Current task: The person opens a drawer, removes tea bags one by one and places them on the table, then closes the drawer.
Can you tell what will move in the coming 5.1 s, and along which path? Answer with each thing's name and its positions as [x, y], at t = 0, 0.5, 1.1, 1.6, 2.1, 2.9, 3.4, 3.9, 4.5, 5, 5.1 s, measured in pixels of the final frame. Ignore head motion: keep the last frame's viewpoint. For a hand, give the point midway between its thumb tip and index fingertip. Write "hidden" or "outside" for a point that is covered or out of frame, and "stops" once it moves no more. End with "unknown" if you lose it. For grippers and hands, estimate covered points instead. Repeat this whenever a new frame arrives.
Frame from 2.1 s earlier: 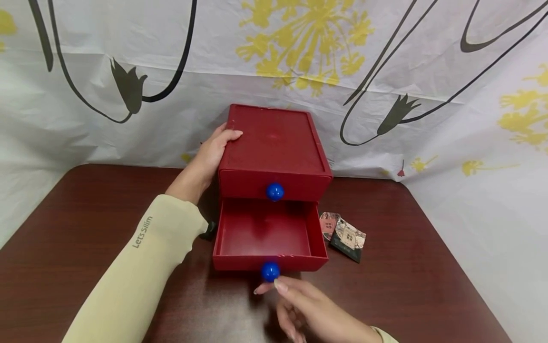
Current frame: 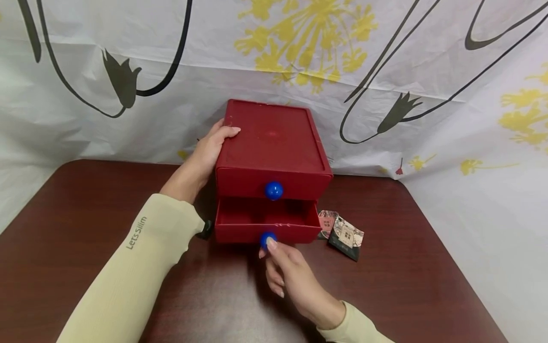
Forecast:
red drawer with blue knob: [268, 229] [267, 217] [267, 207] stops
red drawer with blue knob: hidden hidden [258, 226] [258, 226] [258, 226] [260, 225] [261, 231] [262, 242] [263, 256] [264, 267] [265, 267]
right hand: [269, 251] [267, 237] [267, 225] [267, 226] [269, 238] [262, 237] [262, 246] [263, 259] [264, 274] [265, 284] [265, 285]

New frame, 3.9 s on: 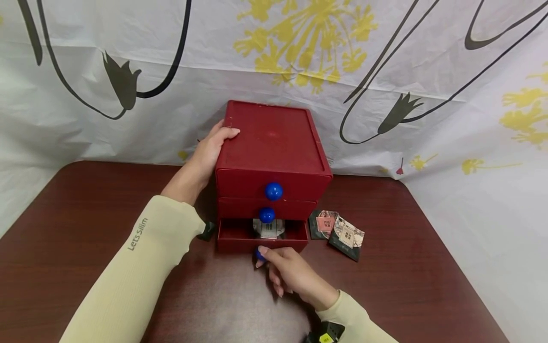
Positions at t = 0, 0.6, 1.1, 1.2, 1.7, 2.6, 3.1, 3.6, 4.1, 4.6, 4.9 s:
red drawer with blue knob: [262, 243] [263, 257] [263, 267] stops
white and black tea bag packet: [269, 229] [269, 229] [269, 229] [269, 229] [269, 229] [269, 229] [269, 229] [269, 229] [263, 248] stops
right hand: [262, 260] [263, 275] [264, 285] [265, 286] [265, 288] [290, 251] [287, 239] stops

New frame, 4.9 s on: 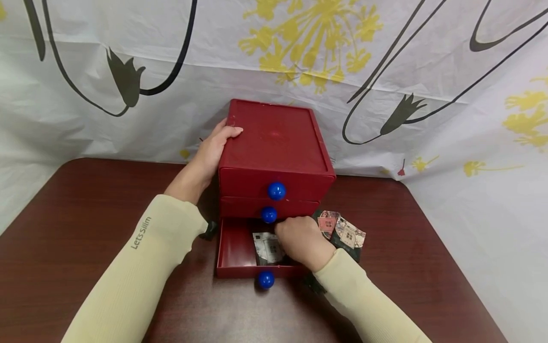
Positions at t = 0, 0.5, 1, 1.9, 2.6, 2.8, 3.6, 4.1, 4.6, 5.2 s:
white and black tea bag packet: [271, 248] [266, 248] [262, 249] [271, 248] [292, 243] [303, 238] [315, 234] [322, 234] [324, 238] [327, 239]
right hand: [293, 238] [287, 239] [278, 245] [291, 240] [314, 234] [326, 231] [339, 226] [345, 225] stops

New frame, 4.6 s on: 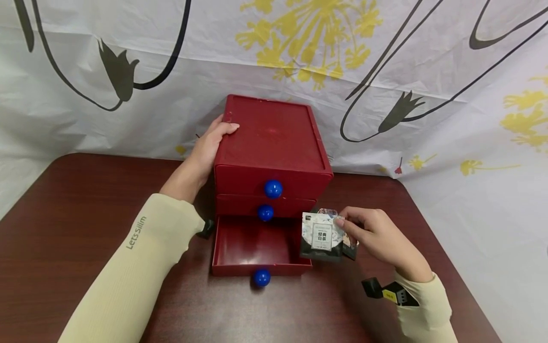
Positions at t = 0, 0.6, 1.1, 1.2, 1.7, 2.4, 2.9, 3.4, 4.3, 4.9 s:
white and black tea bag packet: [322, 236] [322, 237] [334, 237] [336, 237] [334, 240] [331, 243] [330, 244] [330, 246] [330, 246] [317, 239]
right hand: [343, 226] [344, 227] [353, 226] [353, 227] [351, 232] [348, 235] [344, 236] [343, 237] [344, 236] [334, 235]

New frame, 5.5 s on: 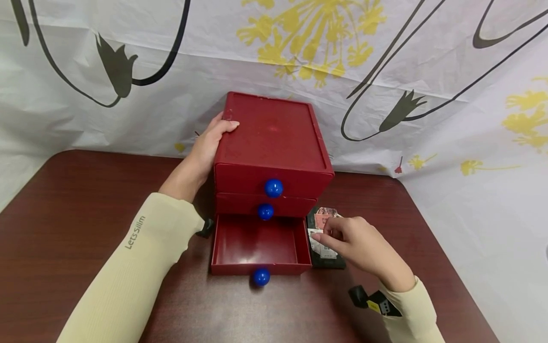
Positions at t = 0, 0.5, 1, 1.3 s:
right hand: [327, 242] [314, 255] [303, 263] [300, 264]

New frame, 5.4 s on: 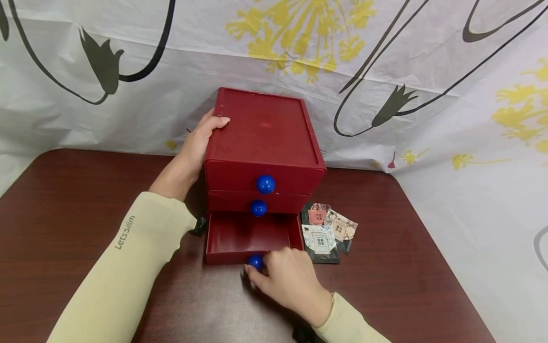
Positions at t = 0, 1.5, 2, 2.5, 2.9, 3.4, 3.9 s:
red drawer with blue knob: [255, 253] [255, 238] [254, 234] [254, 227] [254, 224] [254, 221] hidden
right hand: [264, 274] [262, 259] [261, 255] [261, 248] [261, 245] [259, 241] unknown

